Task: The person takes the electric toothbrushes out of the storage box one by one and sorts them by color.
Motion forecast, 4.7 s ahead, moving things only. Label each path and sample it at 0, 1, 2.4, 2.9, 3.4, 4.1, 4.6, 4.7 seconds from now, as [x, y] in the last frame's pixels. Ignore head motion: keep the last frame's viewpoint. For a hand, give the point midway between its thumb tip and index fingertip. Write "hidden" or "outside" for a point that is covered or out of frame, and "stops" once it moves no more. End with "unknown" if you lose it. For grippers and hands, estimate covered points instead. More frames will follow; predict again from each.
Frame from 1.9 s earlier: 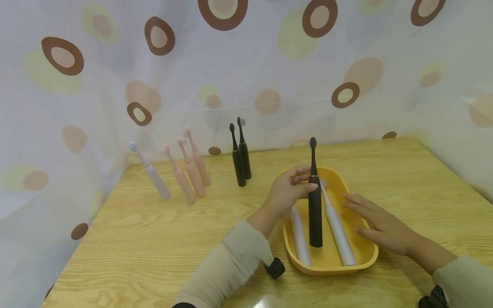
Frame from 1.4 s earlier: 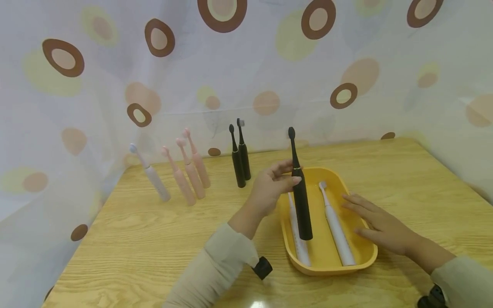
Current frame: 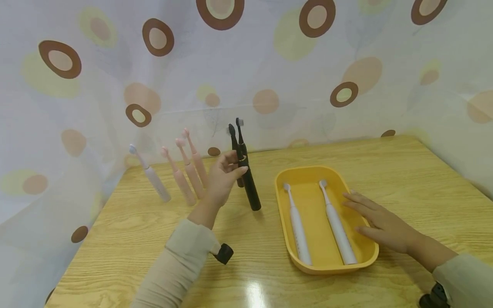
black electric toothbrush: [247, 179] [233, 175] stops
left hand: [250, 161] [239, 161] [238, 161] [235, 162] [233, 167] [243, 178] [255, 180] [258, 180]

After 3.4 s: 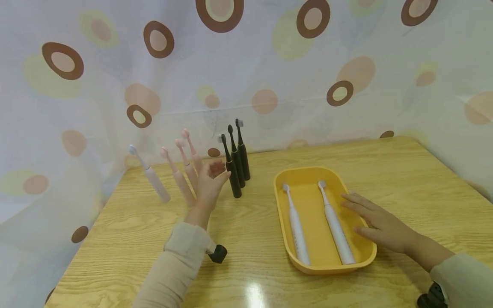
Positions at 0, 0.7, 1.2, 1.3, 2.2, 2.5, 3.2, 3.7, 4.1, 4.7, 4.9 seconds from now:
left hand: [233, 166] [243, 176] [255, 178] [258, 178] [280, 174] [286, 175] [293, 177] [293, 175] [301, 178] [308, 182] [309, 185]

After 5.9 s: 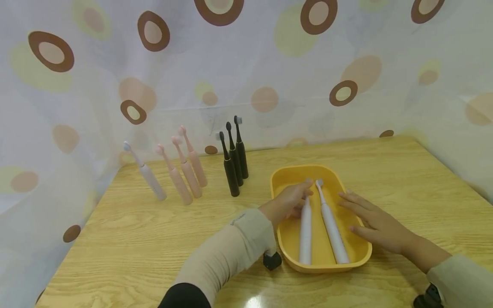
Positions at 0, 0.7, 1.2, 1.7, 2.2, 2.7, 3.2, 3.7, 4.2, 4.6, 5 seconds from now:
white electric toothbrush: [306, 226] [314, 221] [312, 220] [310, 220] [308, 213] [284, 195] [245, 188] [209, 192] [168, 196] [149, 197] [141, 192]
left hand: [316, 187] [323, 188] [322, 192] [317, 201] [311, 189] [285, 173] [245, 166] [211, 168] [175, 175] [154, 175] [147, 174]

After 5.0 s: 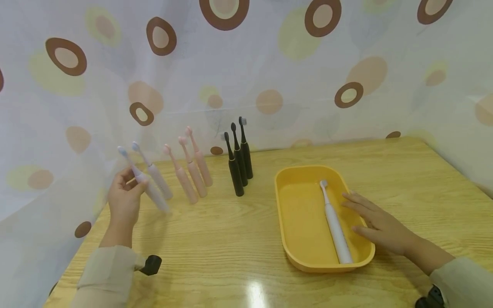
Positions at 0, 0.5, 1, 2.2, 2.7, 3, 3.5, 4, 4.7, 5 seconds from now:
white electric toothbrush: [148, 186] [144, 186] [148, 194] stops
left hand: [154, 173] [149, 174] [152, 177] [148, 175] [141, 178] [148, 177] [177, 179] [208, 180] [252, 177] [274, 183]

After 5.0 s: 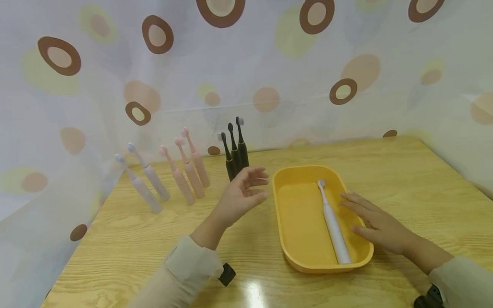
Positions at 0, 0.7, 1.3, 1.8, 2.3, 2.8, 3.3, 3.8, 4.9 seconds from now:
white electric toothbrush: [332, 225] [332, 225] [332, 225] [332, 225] [333, 224] [328, 225] [326, 220] [325, 208] [308, 189]
left hand: [272, 180] [308, 194] [323, 196] [330, 204] [333, 210] [327, 208] [326, 200] [326, 190] [308, 168]

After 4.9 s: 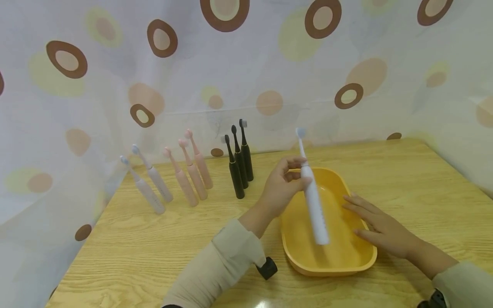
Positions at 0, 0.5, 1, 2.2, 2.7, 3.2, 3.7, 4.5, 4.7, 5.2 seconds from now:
white electric toothbrush: [311, 192] [297, 194] [273, 198] [217, 207] [192, 205] [164, 205] [150, 206] [133, 206] stops
left hand: [311, 170] [296, 171] [273, 177] [219, 191] [196, 189] [168, 190] [155, 190] [137, 190] stops

